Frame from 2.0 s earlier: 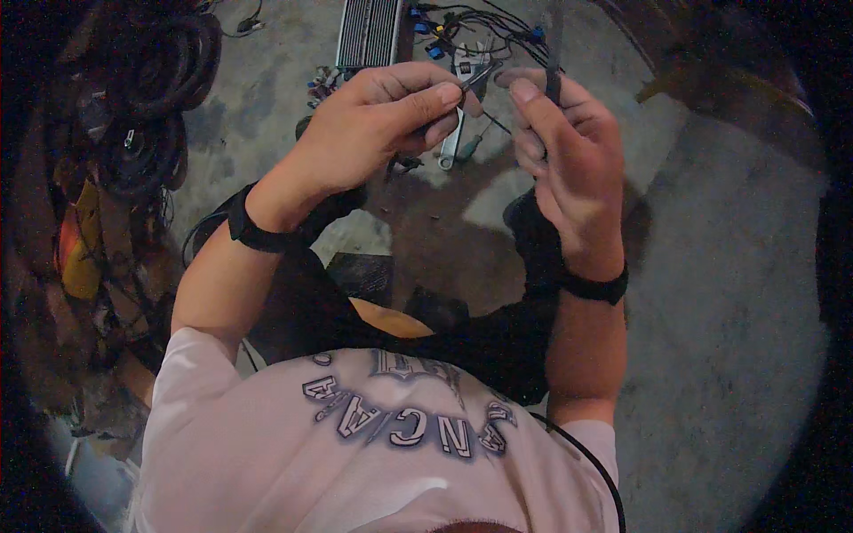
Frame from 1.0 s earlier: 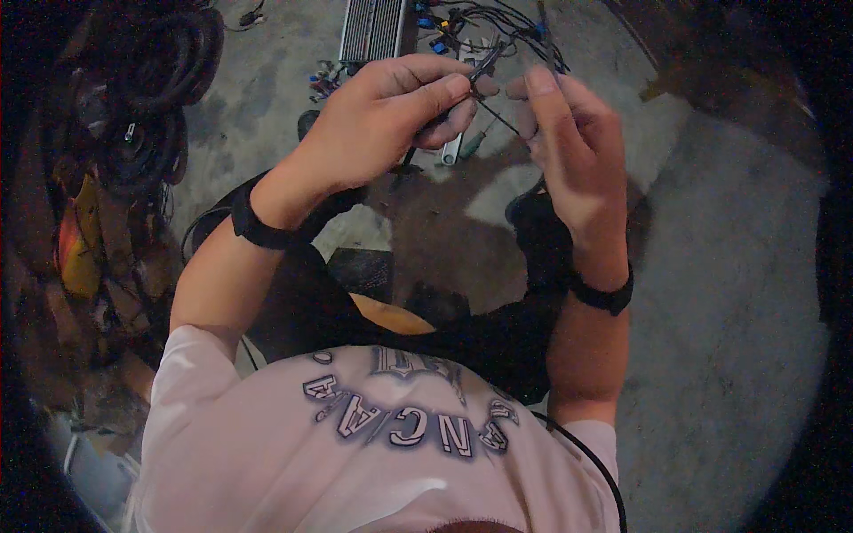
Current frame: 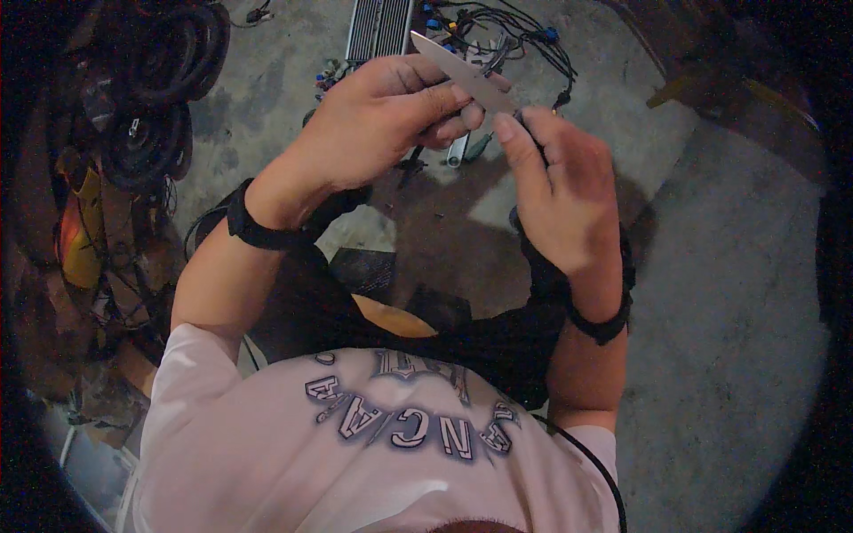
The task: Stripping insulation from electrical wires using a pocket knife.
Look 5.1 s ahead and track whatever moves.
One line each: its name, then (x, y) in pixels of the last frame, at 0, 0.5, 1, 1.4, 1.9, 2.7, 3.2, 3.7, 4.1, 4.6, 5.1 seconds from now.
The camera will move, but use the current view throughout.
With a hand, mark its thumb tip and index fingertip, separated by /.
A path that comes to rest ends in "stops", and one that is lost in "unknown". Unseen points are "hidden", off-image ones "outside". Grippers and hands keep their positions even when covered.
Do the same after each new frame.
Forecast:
pocket knife with black handle: (498, 101) (502, 96) (505, 94) (509, 81) (509, 79) (509, 80) (512, 75) (507, 78) (511, 82) (511, 84) (518, 90)
short black electrical cable: (488, 69) (492, 64) (489, 61) (490, 51) (495, 48) (489, 45) (490, 38) (484, 40) (487, 40) (486, 42) (483, 54)
left hand: (466, 91)/(499, 90) (475, 94)/(499, 99) (477, 91)/(470, 118) (478, 76)/(465, 92) (478, 67)/(489, 79) (476, 59)/(466, 92) (484, 57)/(485, 76) (475, 53)/(477, 84) (488, 64)/(478, 81) (485, 65)/(471, 82) (491, 75)/(457, 100)
right hand: (507, 124)/(532, 144) (507, 116)/(530, 129) (509, 116)/(535, 131) (514, 103)/(539, 122) (520, 104)/(542, 127) (512, 104)/(542, 122) (518, 99)/(548, 120) (514, 103)/(540, 115) (518, 104)/(548, 129) (513, 109)/(546, 134) (521, 115)/(551, 134)

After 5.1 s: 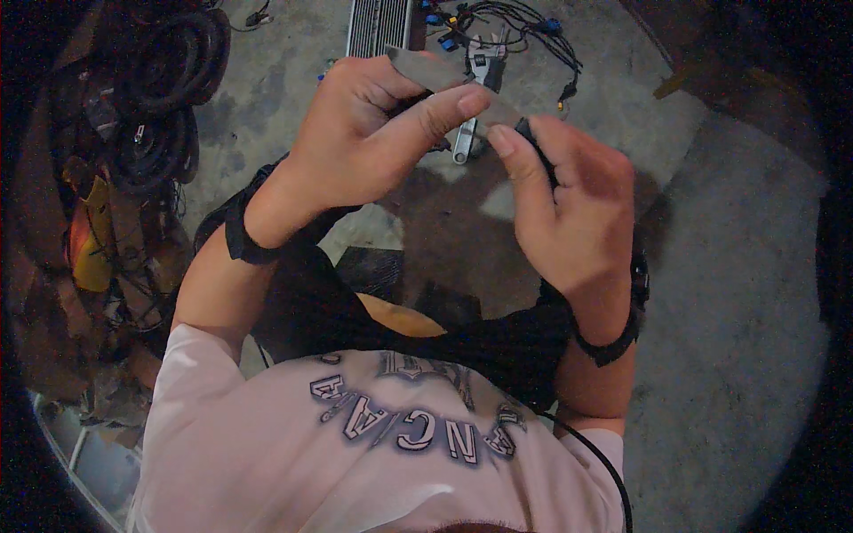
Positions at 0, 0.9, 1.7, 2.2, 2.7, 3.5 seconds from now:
pocket knife with black handle: (503, 113) (483, 116) (549, 76) (556, 70) (567, 63) (569, 63)
short black electrical cable: (468, 79) (452, 86) (481, 76) (498, 84) (505, 75) (500, 81)
left hand: (474, 102)/(444, 124) (462, 123)/(455, 123) (471, 89)/(479, 114) (490, 98)/(486, 125) (501, 89)/(496, 114) (495, 99)/(495, 117)
right hand: (505, 140)/(536, 157) (480, 140)/(509, 159) (517, 84)/(502, 87) (525, 79)/(513, 86) (523, 71)/(519, 78) (521, 73)/(515, 77)

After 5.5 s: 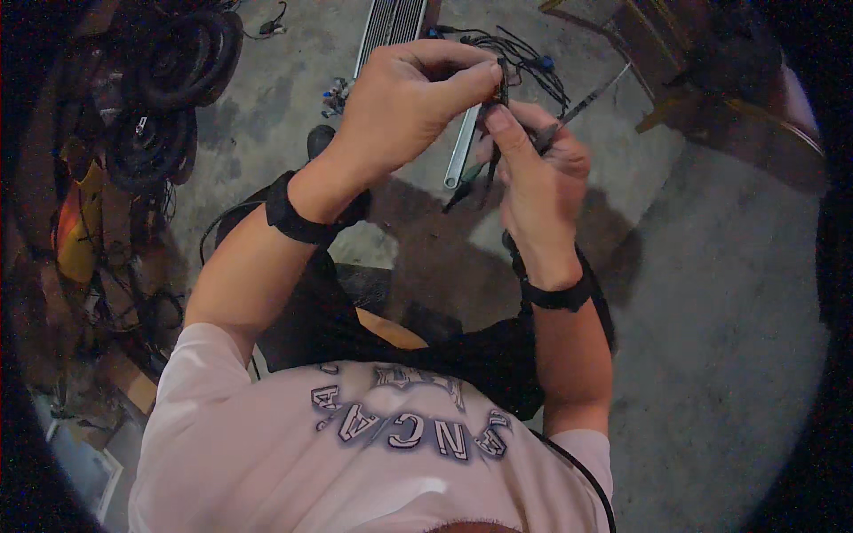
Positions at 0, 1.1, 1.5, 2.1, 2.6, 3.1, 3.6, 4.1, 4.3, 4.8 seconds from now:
pocket knife with black handle: (556, 127) (552, 128) (561, 129) (560, 136) (559, 142) (564, 132) (560, 121) (571, 116) (569, 119) (568, 126)
short black electrical cable: (504, 96) (495, 104) (506, 105) (507, 108) (510, 122) (511, 127) (505, 123) (515, 130) (517, 132) (505, 105)
left hand: (496, 74)/(494, 71) (480, 75)/(489, 91) (497, 83)/(493, 93) (502, 91)/(497, 97) (499, 106)/(497, 110) (509, 115)/(487, 115) (495, 97)/(484, 102) (504, 103)/(490, 106) (504, 105)/(490, 107) (494, 96)/(479, 100)
right hand: (491, 116)/(490, 109) (506, 117)/(491, 124) (518, 120)/(502, 130) (515, 120)/(502, 128) (523, 133)/(511, 141) (516, 117)/(509, 116) (513, 107)/(514, 109) (523, 111)/(510, 119) (525, 114)/(511, 116) (509, 117)/(507, 115)

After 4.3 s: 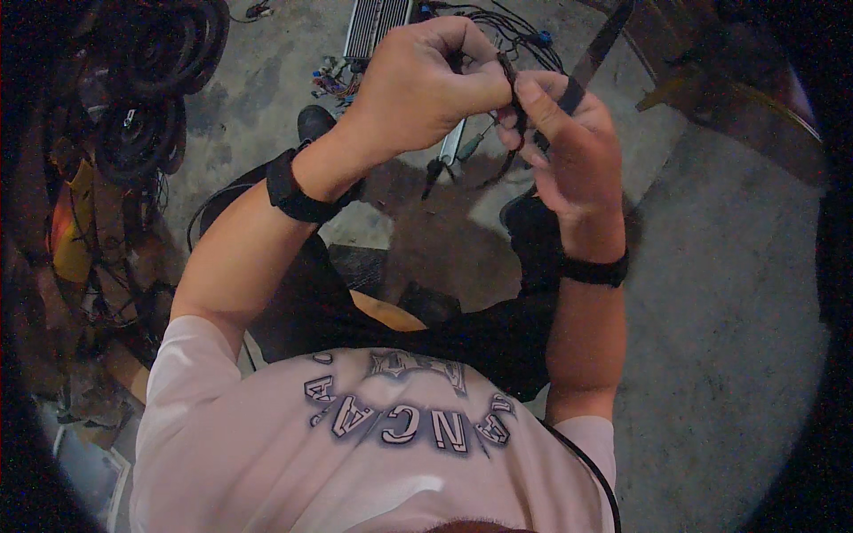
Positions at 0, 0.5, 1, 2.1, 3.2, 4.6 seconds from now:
pocket knife with black handle: (573, 91) (571, 99) (562, 98) (550, 126) (588, 68) (530, 56)
short black electrical cable: (517, 104) (504, 76) (497, 112) (477, 122) (533, 52) (519, 39)
left hand: (503, 75)/(488, 78) (492, 67)/(476, 72) (494, 68)/(490, 69) (488, 89)/(493, 85) (523, 66)/(523, 63) (516, 47)/(497, 60)
right hand: (525, 85)/(511, 88) (508, 88)/(506, 86) (504, 80)/(497, 82) (500, 113)/(494, 111) (566, 61)/(557, 74) (532, 71)/(539, 98)

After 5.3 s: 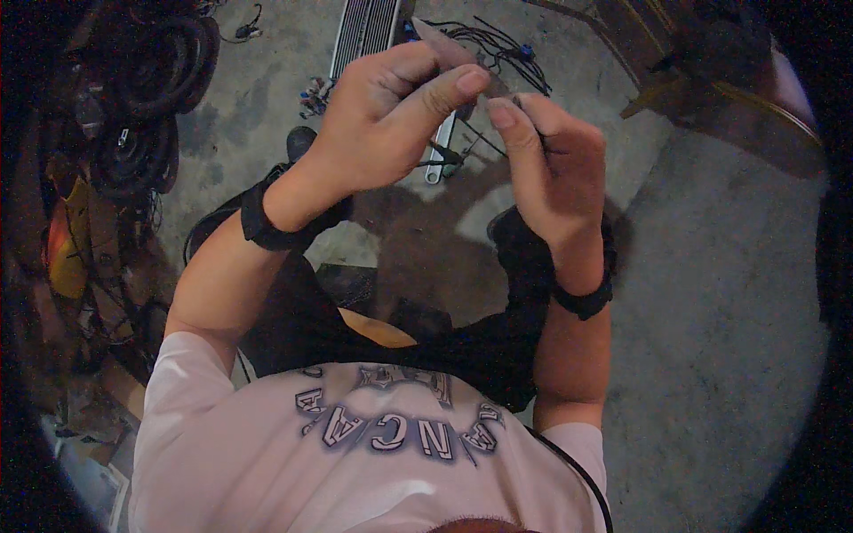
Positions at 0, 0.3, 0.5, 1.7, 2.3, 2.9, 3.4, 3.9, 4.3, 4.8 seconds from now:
pocket knife with black handle: (494, 89) (492, 87) (491, 94) (485, 99) (488, 111) (492, 104) (561, 116) (537, 102) (548, 104) (552, 111)
short black electrical cable: (482, 63) (475, 61) (471, 70) (471, 71) (473, 83) (477, 76) (468, 69) (478, 100) (489, 105) (485, 111)
left hand: (474, 84)/(474, 91) (461, 80)/(453, 99) (462, 86)/(438, 113) (444, 80)/(470, 91) (463, 111)/(463, 119) (471, 106)/(449, 122) (461, 88)/(479, 87) (465, 105)/(465, 136) (474, 106)/(456, 146) (473, 115)/(459, 147)
right hand: (492, 106)/(514, 137) (492, 102)/(526, 130) (487, 115)/(524, 142) (480, 120)/(510, 144) (484, 134)/(511, 160) (488, 129)/(521, 157) (560, 117)/(546, 110) (501, 104)/(490, 103) (506, 106)/(496, 105) (501, 110)/(493, 110)

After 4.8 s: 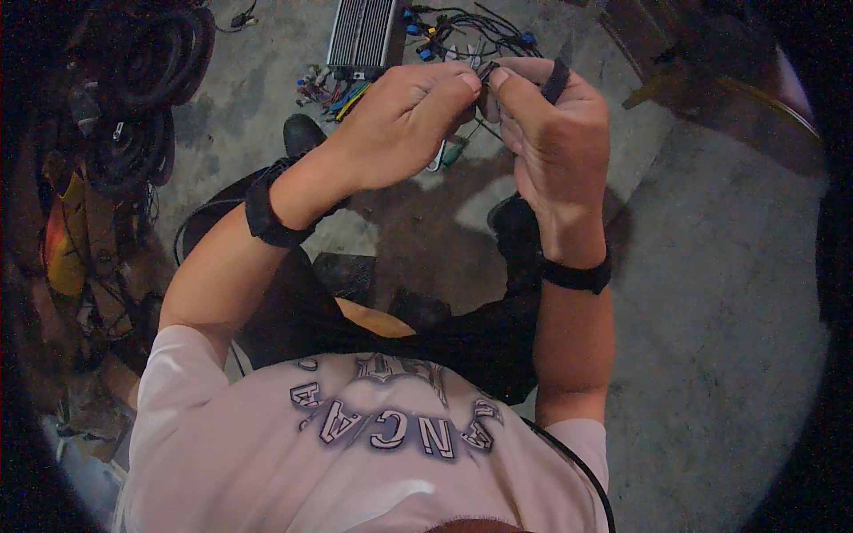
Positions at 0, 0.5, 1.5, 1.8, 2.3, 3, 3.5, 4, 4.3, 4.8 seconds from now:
pocket knife with black handle: (557, 77) (558, 73) (545, 79) (570, 72) (570, 75) (582, 80) (574, 62) (580, 73) (575, 68) (568, 77)
short black electrical cable: (484, 77) (482, 76) (479, 83) (491, 76) (499, 78) (507, 84) (495, 69) (491, 78) (486, 67) (488, 54)
left hand: (470, 79)/(456, 118) (463, 78)/(457, 111) (465, 82)/(475, 100) (482, 94)/(483, 100) (488, 96)/(483, 104) (498, 95)/(503, 121) (474, 69)/(480, 102) (472, 81)/(477, 116) (467, 64)/(474, 91) (481, 65)/(471, 71)
right hand: (501, 76)/(493, 78) (501, 80)/(491, 84) (493, 82)/(488, 88) (517, 74)/(510, 80) (520, 79)/(516, 93) (533, 72)/(521, 77) (529, 60)/(516, 67) (523, 70)/(511, 68) (514, 66)/(508, 70) (509, 64)/(503, 64)

